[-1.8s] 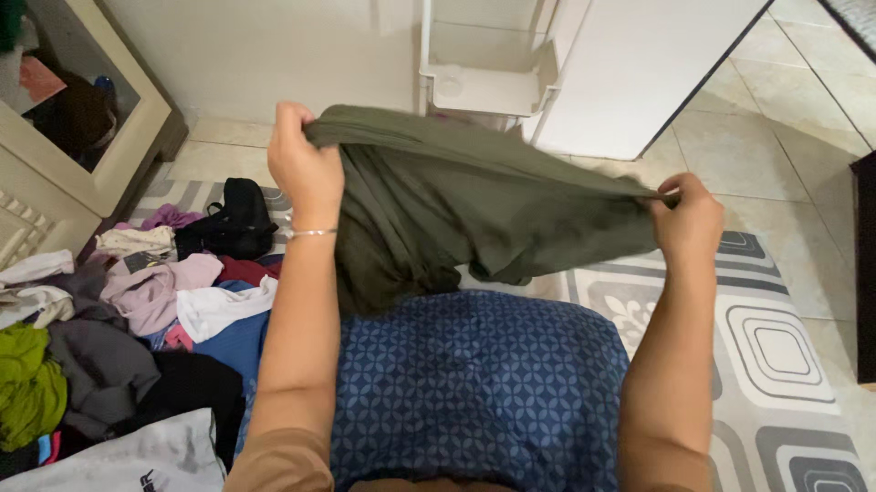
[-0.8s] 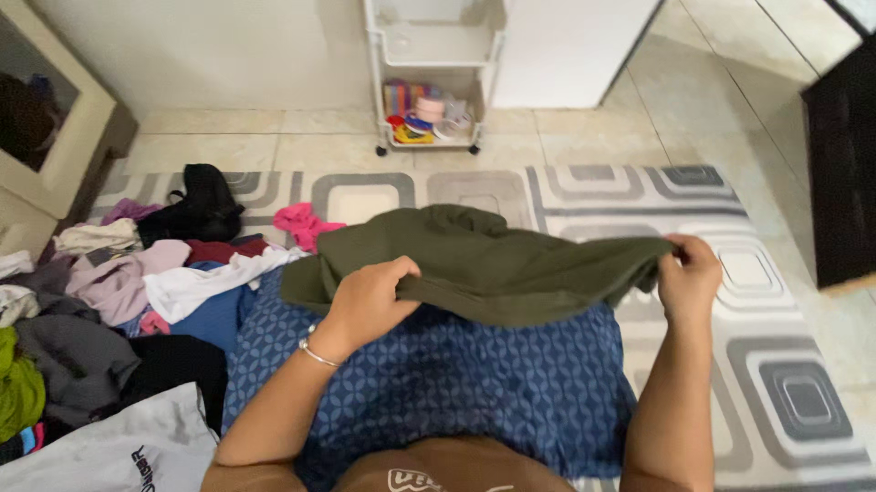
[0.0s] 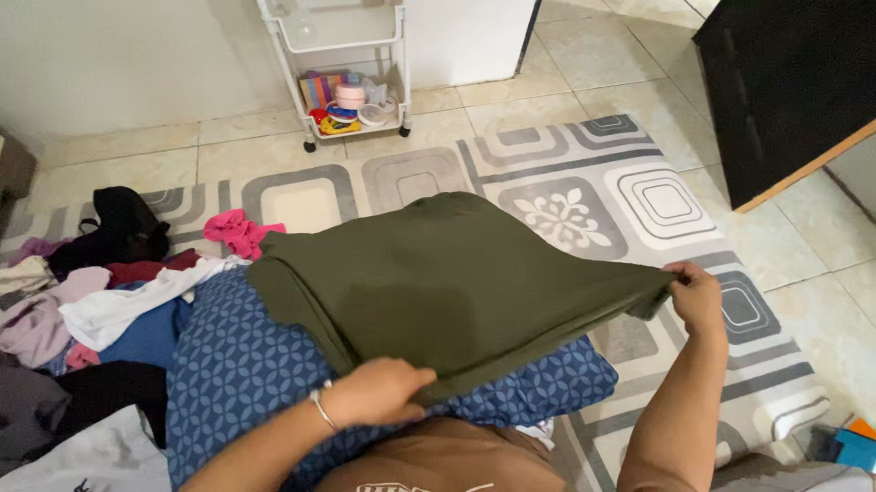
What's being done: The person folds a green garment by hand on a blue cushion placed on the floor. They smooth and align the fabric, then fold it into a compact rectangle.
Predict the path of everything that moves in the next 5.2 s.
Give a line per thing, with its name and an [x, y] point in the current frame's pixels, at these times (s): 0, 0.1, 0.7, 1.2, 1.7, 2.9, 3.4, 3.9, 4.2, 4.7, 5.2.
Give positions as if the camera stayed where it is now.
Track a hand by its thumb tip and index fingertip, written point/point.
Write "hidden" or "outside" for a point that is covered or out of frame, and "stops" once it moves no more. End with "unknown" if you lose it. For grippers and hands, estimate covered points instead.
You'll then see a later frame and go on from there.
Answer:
olive green garment: [445, 290] [442, 280] [479, 303] [468, 287] [486, 264] [465, 275] [349, 286] [366, 312] [353, 310] [346, 318] [342, 317]
left hand: [424, 415]/[431, 386] [431, 379]/[433, 358] [497, 427]/[503, 409] [490, 368]/[492, 352] [465, 303]/[458, 288] [366, 310]/[350, 288] [152, 355]/[167, 337] [187, 386]/[157, 390] [139, 355]/[120, 360] [262, 396]/[229, 384] [232, 399]/[228, 387]
right hand: [673, 284]/[666, 268] [686, 276]/[678, 261] [686, 333]/[681, 316] [609, 295]/[615, 276] [620, 290]/[611, 266] [517, 326]/[514, 305] [483, 331]/[469, 309] [451, 386]/[433, 358] [437, 347]/[419, 325] [400, 368]/[402, 354] [451, 348]/[443, 339]

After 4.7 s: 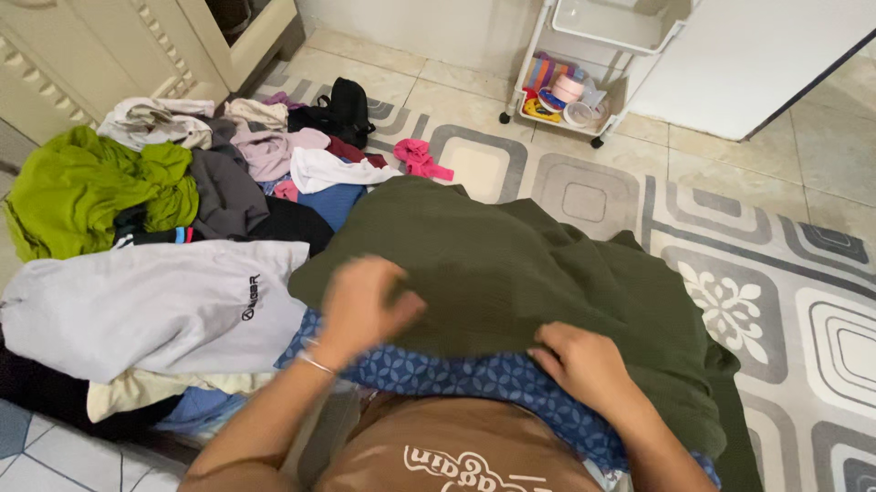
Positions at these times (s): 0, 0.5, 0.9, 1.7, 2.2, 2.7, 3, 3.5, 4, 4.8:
olive green garment: [513, 284] [515, 281] [505, 286] [503, 258] [501, 256] [506, 260] [503, 258] [509, 265] [506, 271] [512, 265]
left hand: [416, 305]/[397, 280] [403, 293]/[405, 282] [279, 323]/[291, 302] [322, 212]/[327, 221] [324, 202]/[320, 210] [315, 244]/[317, 253] [310, 216]/[316, 211] [297, 226]/[300, 232] [341, 217]/[328, 233] [334, 218]/[322, 222]
right hand: [533, 355]/[540, 344] [585, 367]/[586, 355] [691, 396]/[696, 375] [656, 269]/[652, 279] [664, 280]/[664, 288] [669, 326]/[690, 313] [672, 346]/[673, 316] [718, 395]/[711, 370] [665, 312]/[678, 294] [670, 294]/[681, 282]

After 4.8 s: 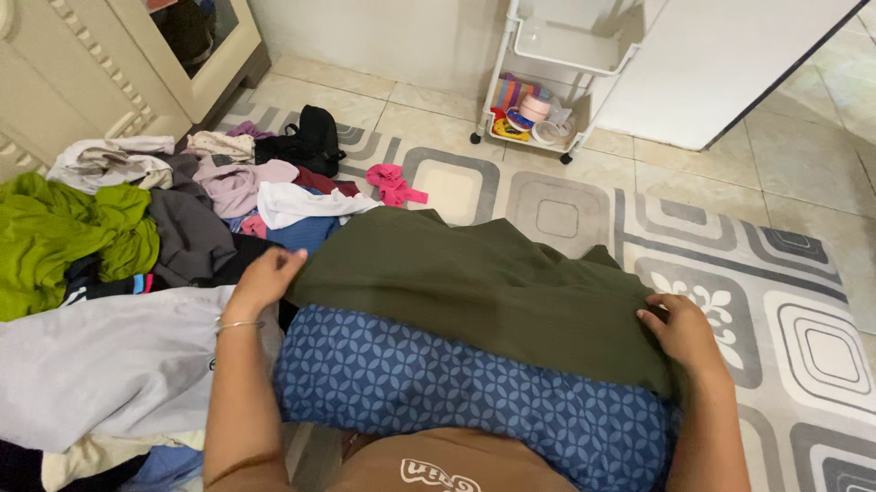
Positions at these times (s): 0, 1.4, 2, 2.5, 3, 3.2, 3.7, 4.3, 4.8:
olive green garment: [486, 294] [496, 261] [499, 262] [497, 256] [477, 261] [480, 259] [483, 279] [498, 292] [515, 296]
left hand: [303, 258]/[291, 262] [279, 263]/[274, 262] [294, 260]/[289, 239] [283, 265]/[282, 271] [279, 244]/[278, 255] [276, 239]/[267, 242] [279, 286]/[264, 275] [481, 275]/[484, 267] [474, 271]/[475, 249]
right hand: [642, 313]/[652, 301] [366, 211]/[378, 210] [369, 205]/[362, 196] [366, 211]/[375, 201] [385, 306]/[373, 270] [392, 283]/[386, 270] [392, 337]/[385, 311] [627, 301]/[630, 295] [629, 290]/[642, 279]

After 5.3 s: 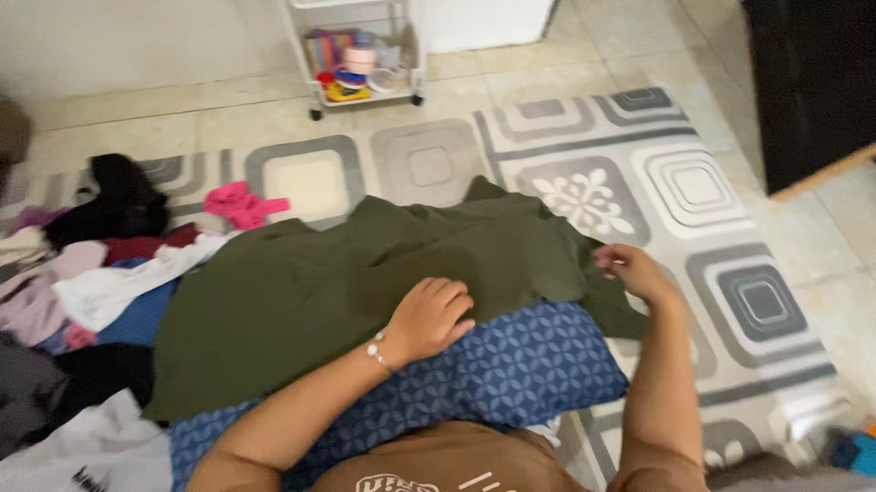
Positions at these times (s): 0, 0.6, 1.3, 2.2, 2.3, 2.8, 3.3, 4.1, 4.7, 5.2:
olive green garment: [390, 280] [426, 285] [400, 267] [428, 261] [432, 259] [433, 272] [435, 302] [472, 261] [464, 295] [457, 312]
left hand: [471, 329]/[468, 307] [495, 226]/[484, 222] [519, 303]/[519, 268] [533, 301]/[547, 281] [538, 328]/[550, 309] [572, 343]/[561, 322] [530, 245]/[502, 234] [470, 124]/[458, 123] [571, 236]/[555, 230] [576, 251]/[559, 241]
right hand: [609, 265]/[593, 254] [574, 249]/[571, 243] [594, 257]/[593, 259] [698, 217]/[694, 211] [723, 224]/[723, 214] [665, 298]/[675, 303] [615, 275]/[630, 277] [753, 236]/[760, 242] [673, 262]/[674, 252] [641, 274]/[646, 267]

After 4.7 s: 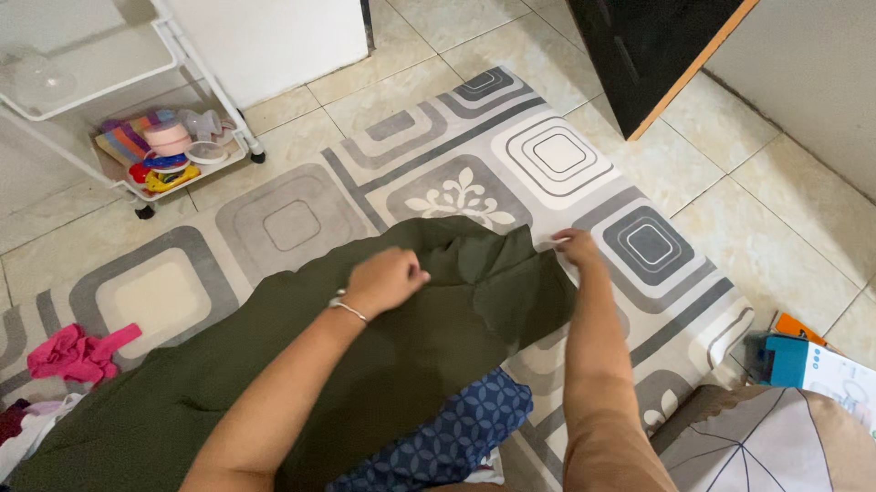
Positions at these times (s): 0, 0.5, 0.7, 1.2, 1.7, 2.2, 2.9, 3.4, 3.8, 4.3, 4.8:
olive green garment: [349, 369] [347, 391] [297, 345] [301, 349] [302, 356] [310, 364] [309, 407] [295, 386] [283, 396] [274, 389] [261, 393]
left hand: [426, 279]/[410, 276] [433, 296]/[413, 291] [434, 294]/[416, 289] [425, 408]/[410, 366] [419, 418]/[411, 415] [441, 420]/[432, 410] [355, 382]/[338, 371] [278, 423]/[253, 401] [169, 441]/[124, 437] outside [43, 472]/[32, 480]
right hand: [554, 247]/[552, 236] [530, 268]/[533, 258] [545, 243]/[551, 242] [547, 271]/[551, 293] [598, 223]/[590, 221] [590, 255]/[591, 256] [481, 234]/[479, 231] [404, 314]/[407, 292] [390, 314]/[391, 299] [331, 357]/[334, 342] [204, 379]/[203, 360]

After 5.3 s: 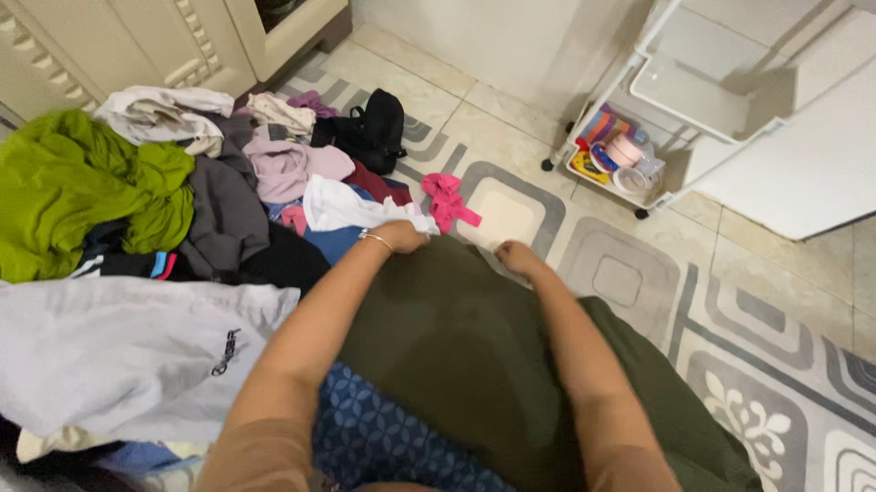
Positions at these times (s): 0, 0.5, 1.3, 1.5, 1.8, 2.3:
olive green garment: [500, 369] [492, 349] [498, 329] [493, 336] [492, 343] [489, 329]
left hand: [434, 241]/[418, 237] [424, 221]/[425, 232] [438, 198]/[449, 210] [437, 199]/[439, 211] [428, 234]/[417, 227] [427, 183]/[423, 186]
right hand: [492, 250]/[494, 250] [484, 260]/[483, 258] [529, 188]/[534, 176] [520, 210]/[522, 208] [499, 268]/[495, 259] [506, 228]/[504, 227]

